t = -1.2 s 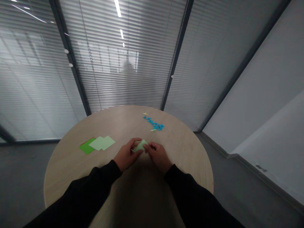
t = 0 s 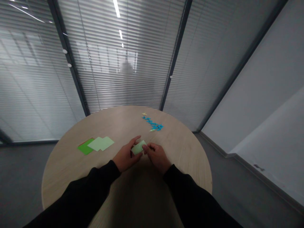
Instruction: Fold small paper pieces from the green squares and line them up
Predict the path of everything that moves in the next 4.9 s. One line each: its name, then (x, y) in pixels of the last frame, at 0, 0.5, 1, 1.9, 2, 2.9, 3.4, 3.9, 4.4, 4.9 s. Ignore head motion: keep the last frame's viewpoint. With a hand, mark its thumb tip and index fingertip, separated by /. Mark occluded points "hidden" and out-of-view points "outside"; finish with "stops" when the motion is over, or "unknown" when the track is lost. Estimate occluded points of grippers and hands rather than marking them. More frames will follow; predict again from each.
light green origami paper: (139, 148) (138, 146) (137, 147) (140, 140) (140, 140) (142, 143) stops
left hand: (141, 153)/(141, 137) (137, 143)/(139, 143) (138, 142)/(137, 147) (133, 143)/(135, 139) (136, 145)/(136, 139) (137, 145)/(134, 140) (137, 143)/(134, 143) (143, 149)/(142, 145) (141, 147)/(139, 147) (139, 149)/(138, 149)
right hand: (143, 145)/(145, 152) (142, 147)/(145, 154) (142, 148)/(144, 148) (147, 145)/(145, 141) (146, 145)/(145, 142) (143, 146)/(143, 146) (143, 147)/(143, 146) (143, 147)/(142, 147) (142, 147)/(142, 148) (142, 148)/(142, 145)

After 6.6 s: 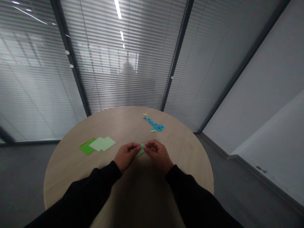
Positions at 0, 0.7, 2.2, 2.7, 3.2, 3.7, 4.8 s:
left hand: (142, 147)/(142, 149) (144, 150)/(140, 155) (141, 146)/(140, 149) (143, 150)/(142, 151) (143, 150)/(140, 155) (144, 150)/(141, 154) (144, 150)/(143, 154)
right hand: (144, 148)/(146, 147) (147, 145)/(147, 141) (142, 149)/(141, 148) (144, 148)/(145, 150) (144, 148)/(147, 148) (144, 148)/(143, 149) (145, 146)/(146, 149)

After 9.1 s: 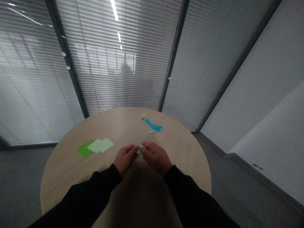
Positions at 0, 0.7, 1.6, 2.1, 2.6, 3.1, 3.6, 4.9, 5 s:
light green origami paper: (140, 149) (141, 150) (142, 144) (142, 144) (143, 144) (142, 145) (142, 145) (141, 148) (141, 148)
right hand: (144, 152)/(140, 150) (142, 149)/(145, 150) (143, 149)/(143, 147) (143, 147)/(144, 147) (143, 147)/(144, 148) (144, 148)/(145, 148) (144, 147)/(148, 147) (144, 148)/(143, 149) (144, 149)/(143, 149)

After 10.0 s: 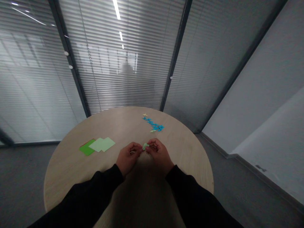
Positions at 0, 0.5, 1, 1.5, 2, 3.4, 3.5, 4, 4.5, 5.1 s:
left hand: (143, 149)/(142, 149) (145, 149)/(144, 154) (146, 152)/(144, 156) (145, 151)/(143, 154) (143, 151)/(142, 154) (141, 145)/(143, 149) (141, 145)/(143, 149) (141, 144)/(144, 149) (142, 146)/(145, 147) (143, 149)/(144, 141)
right hand: (146, 147)/(148, 145) (146, 148)/(147, 146) (147, 149)/(145, 147) (146, 149)/(146, 145) (144, 149)/(144, 151) (143, 151)/(143, 151) (143, 151)/(142, 151) stops

